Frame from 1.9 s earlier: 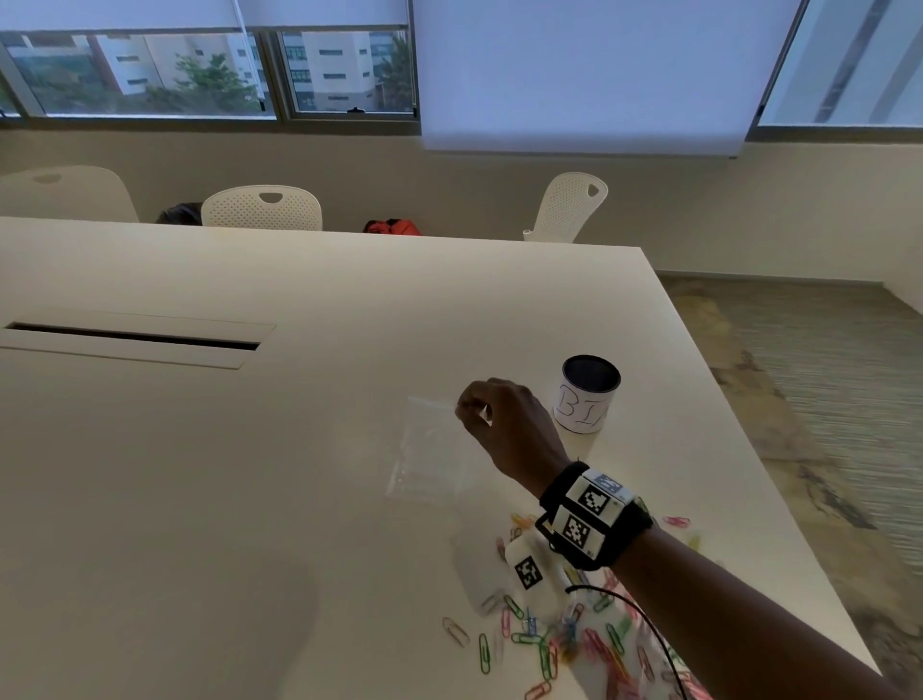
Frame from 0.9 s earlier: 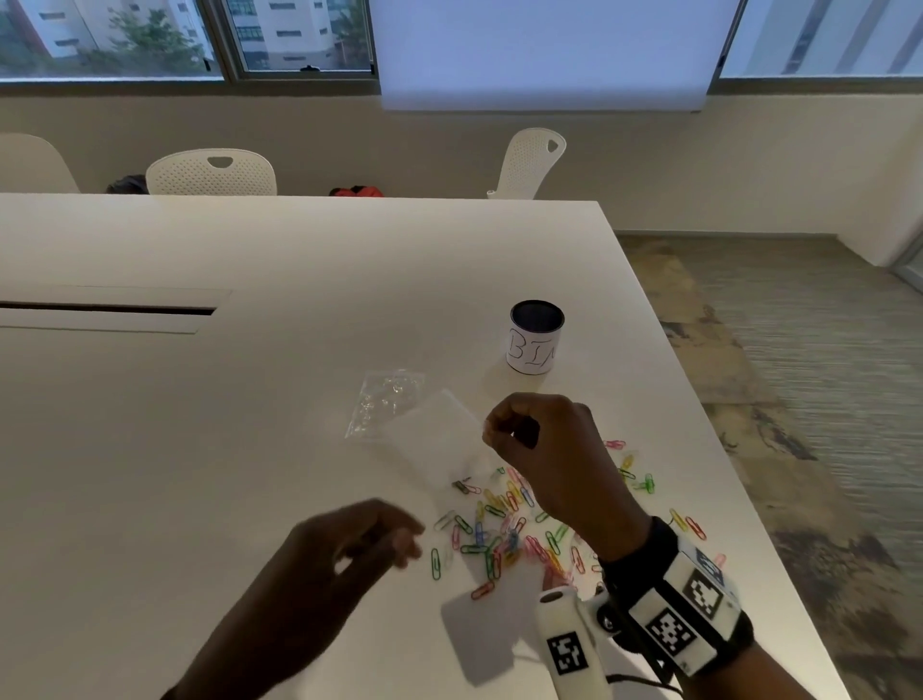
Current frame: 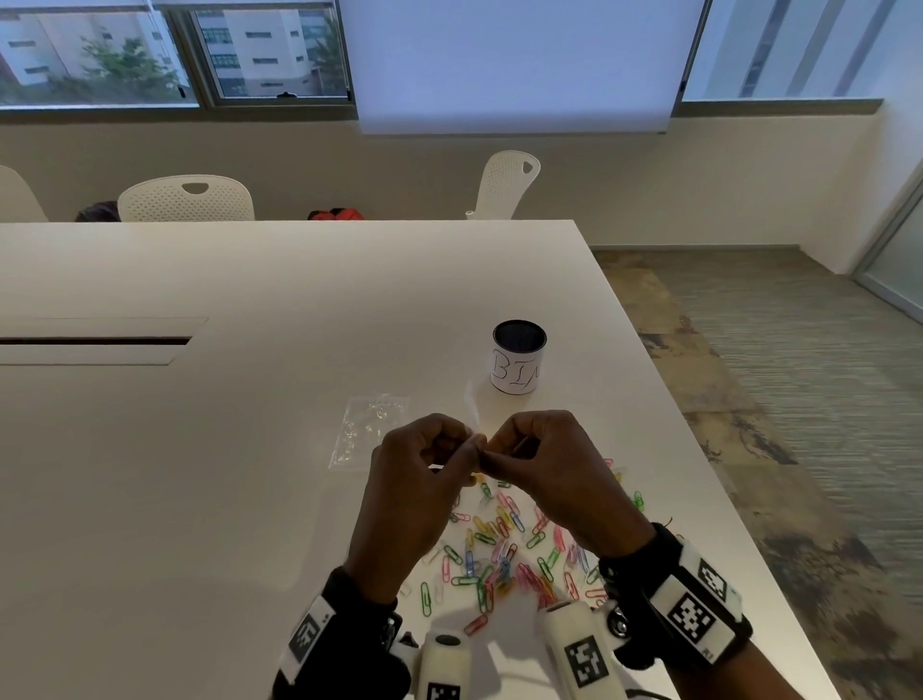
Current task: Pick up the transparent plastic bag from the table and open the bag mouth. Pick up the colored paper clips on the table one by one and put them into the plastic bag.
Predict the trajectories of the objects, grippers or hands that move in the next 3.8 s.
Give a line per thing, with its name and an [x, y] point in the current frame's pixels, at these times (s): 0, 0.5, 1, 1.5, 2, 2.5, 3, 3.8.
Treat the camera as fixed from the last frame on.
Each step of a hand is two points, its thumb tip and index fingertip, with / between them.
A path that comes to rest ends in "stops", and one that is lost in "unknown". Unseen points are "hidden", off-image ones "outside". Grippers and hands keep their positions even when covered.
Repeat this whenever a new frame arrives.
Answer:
transparent plastic zip bag: [473, 419] [475, 403] [457, 401] [479, 421] [482, 419] [484, 431] [449, 447] [400, 474]
left hand: [478, 439]/[476, 443] [483, 422]/[486, 423] [478, 420]/[482, 410] [464, 416]/[459, 420] [468, 422]/[461, 422] [499, 501]/[455, 392] [466, 491]/[444, 421] [419, 511]/[392, 443]
right hand: [473, 454]/[488, 460] [484, 432]/[488, 434] [482, 419]/[485, 409] [495, 407]/[501, 409] [491, 436]/[507, 418] [500, 423]/[510, 421] [476, 423]/[491, 424] [437, 520]/[440, 469]

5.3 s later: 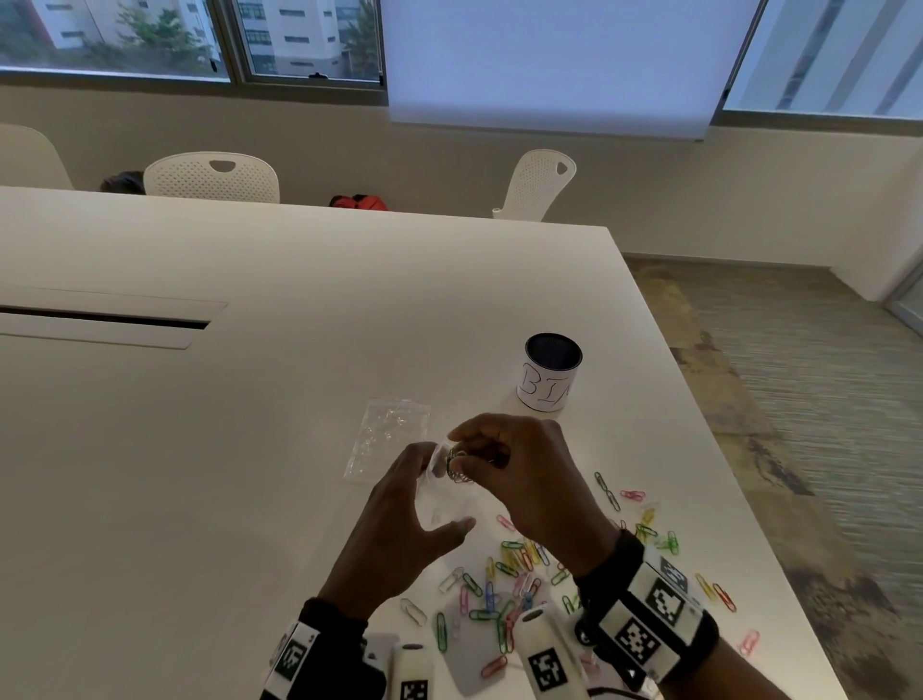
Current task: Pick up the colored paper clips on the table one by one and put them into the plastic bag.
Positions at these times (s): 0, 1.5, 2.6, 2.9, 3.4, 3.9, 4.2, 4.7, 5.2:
transparent plastic zip bag: [443, 495] [465, 491] [461, 488] [463, 489] [467, 488] [464, 489] [465, 489] [430, 481] [430, 479]
small bunch of colored paper clips: hidden hidden [553, 523] [567, 514] [497, 461] [479, 447] hidden hidden hidden
left hand: [475, 521]/[449, 463] [485, 527]/[465, 461] [481, 524]/[461, 457] [483, 525]/[463, 459] [486, 525]/[468, 461] [483, 526]/[463, 464] [483, 523]/[462, 459] [452, 508]/[433, 448] [450, 509]/[432, 450]
right hand: [456, 462]/[451, 436] [613, 472]/[593, 460] [555, 521]/[548, 524] [573, 512]/[565, 513] [501, 465]/[501, 451] [490, 452]/[483, 438] [499, 446]/[495, 433] [448, 606]/[430, 580] [476, 601]/[470, 597]

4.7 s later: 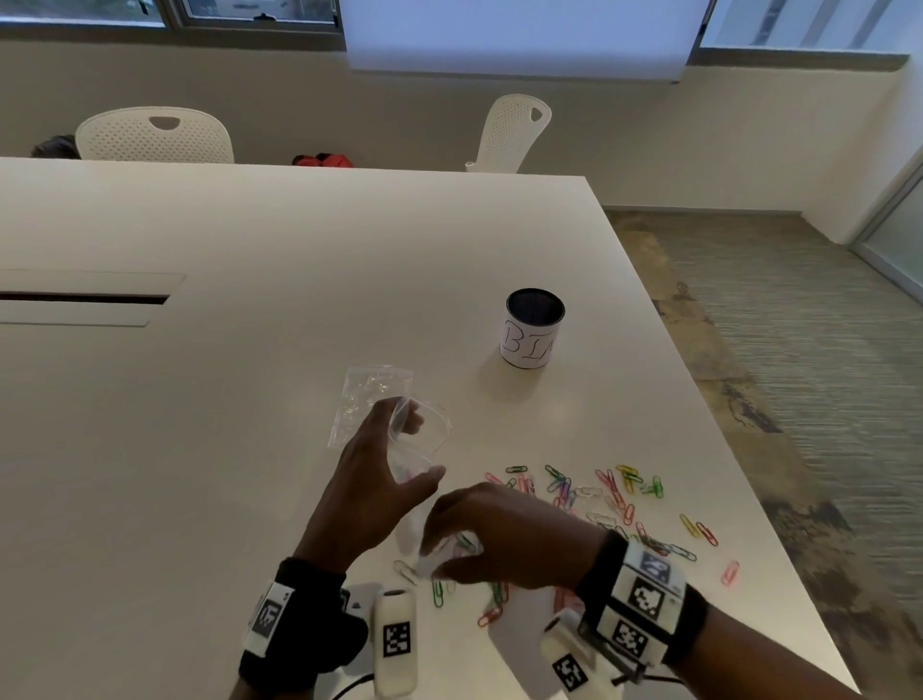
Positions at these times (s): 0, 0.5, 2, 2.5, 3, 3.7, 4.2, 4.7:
transparent plastic zip bag: [417, 446] [416, 443] [446, 451] [442, 463] [436, 452] [440, 450] stops
small bunch of colored paper clips: hidden hidden [527, 451] [445, 431] hidden hidden hidden hidden
small bunch of colored paper clips: hidden hidden hidden hidden hidden hidden [515, 524] [535, 484]
left hand: [441, 471]/[417, 412] [439, 472]/[416, 414] [469, 483]/[445, 419] [474, 485]/[449, 419] [462, 483]/[435, 419] [462, 484]/[438, 419] stops
right hand: [442, 565]/[422, 543] [470, 558]/[464, 555] [537, 457]/[534, 446] [455, 428]/[440, 420] [498, 442]/[493, 439] [516, 526]/[489, 476] [517, 527]/[509, 515] [546, 489]/[543, 483]

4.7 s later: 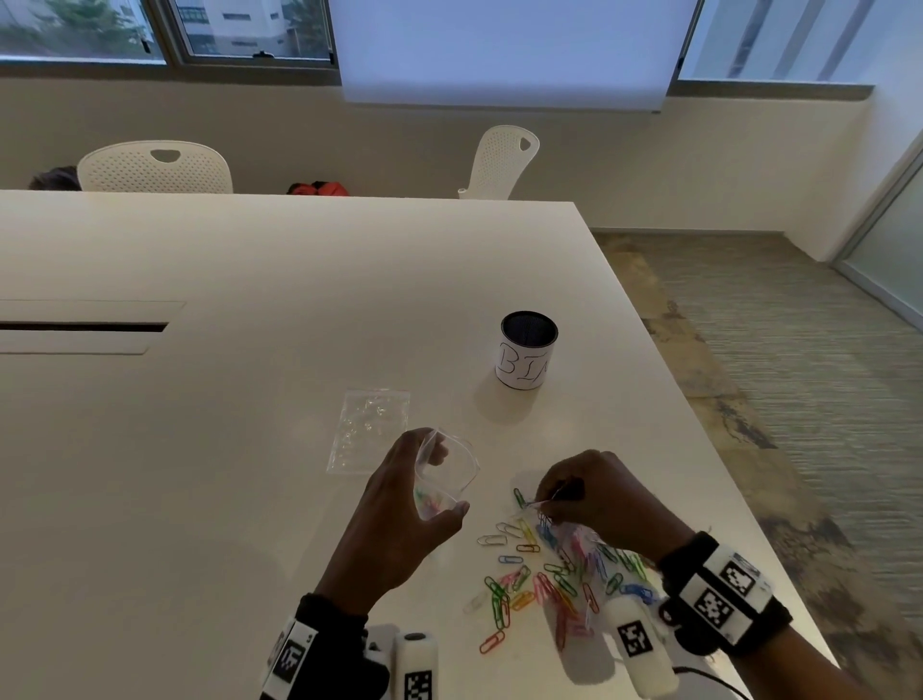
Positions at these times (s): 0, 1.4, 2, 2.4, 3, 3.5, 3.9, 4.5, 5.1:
pile of colored paper clips: [555, 563] [555, 563] [555, 563] [595, 562] [581, 565] [553, 555] stops
small bunch of colored paper clips: hidden hidden hidden hidden hidden [576, 487] [473, 447] hidden hidden
left hand: [467, 508]/[444, 445] [479, 512]/[459, 455] [481, 514]/[463, 448] [481, 515]/[464, 450] [480, 512]/[461, 448] [480, 512]/[458, 447] [483, 510]/[461, 450] stops
right hand: [545, 510]/[542, 503] [551, 438]/[546, 428] [651, 489]/[639, 472] [567, 537]/[581, 502] [579, 519]/[572, 526] [579, 488]/[580, 477] [479, 440]/[477, 428] [475, 435]/[467, 426] [529, 513]/[502, 497]

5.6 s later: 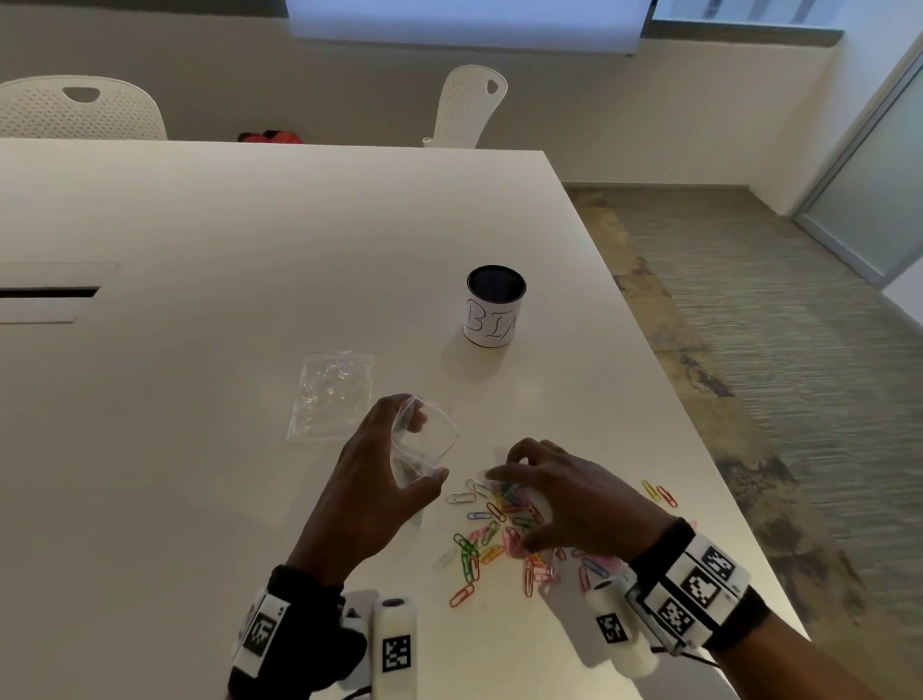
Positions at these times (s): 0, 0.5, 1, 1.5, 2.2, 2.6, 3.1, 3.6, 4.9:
transparent plastic zip bag: [421, 443] [421, 444] [422, 443] [419, 445] [418, 444] [417, 446] [418, 445] [425, 444] [456, 454]
pile of colored paper clips: [519, 531] [519, 527] [519, 527] [519, 527] [503, 540] [532, 517] [524, 530] [532, 537] [582, 522]
small bunch of colored paper clips: hidden [504, 503] [514, 439] [426, 418] hidden hidden hidden hidden hidden
small bunch of colored paper clips: hidden hidden hidden hidden hidden [469, 556] [499, 510] [494, 507] hidden
left hand: [445, 475]/[421, 412] [447, 475]/[422, 413] [446, 475]/[423, 412] [450, 473]/[425, 409] [441, 476]/[418, 415] [439, 476]/[417, 416] [439, 475]/[418, 413] [444, 475]/[428, 412] [482, 482]/[459, 422]
right hand: [511, 545]/[485, 474] [496, 502]/[491, 493] [517, 441]/[515, 432] [426, 409]/[420, 398] [470, 572]/[442, 495] [457, 578]/[441, 557] [489, 548]/[465, 485] [500, 492]/[494, 501] [490, 406]/[483, 401]

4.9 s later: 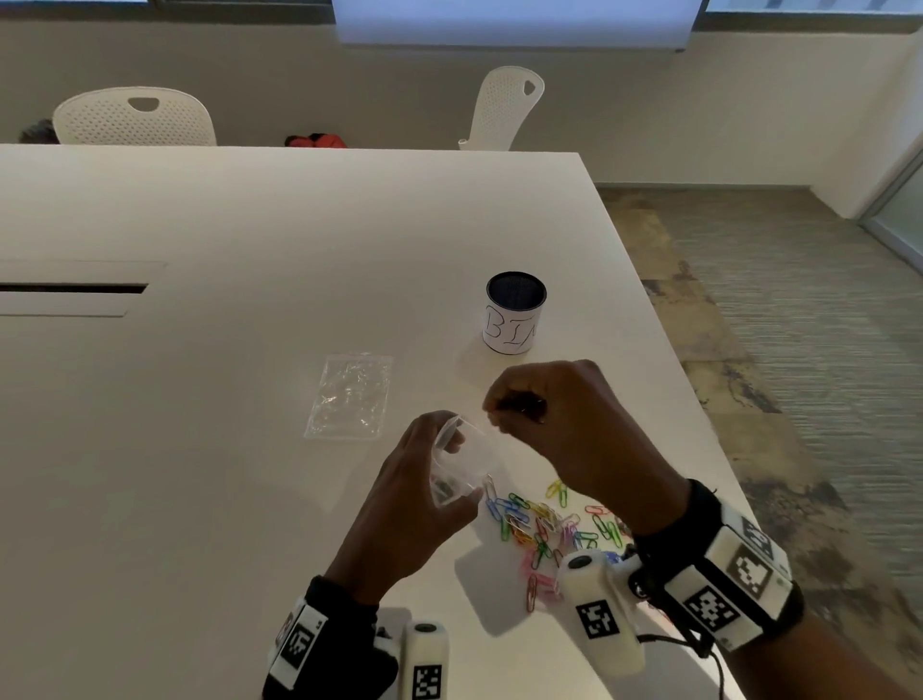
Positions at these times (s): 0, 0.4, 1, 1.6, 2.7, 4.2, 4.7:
small bunch of colored paper clips: hidden hidden [526, 515] [519, 530] [463, 447] hidden hidden
right hand: [494, 418]/[486, 412] [510, 507]/[496, 473] [518, 537]/[499, 512] [521, 537]/[498, 524] [446, 437]/[440, 427] [671, 556]/[650, 520] [640, 614]/[654, 550]

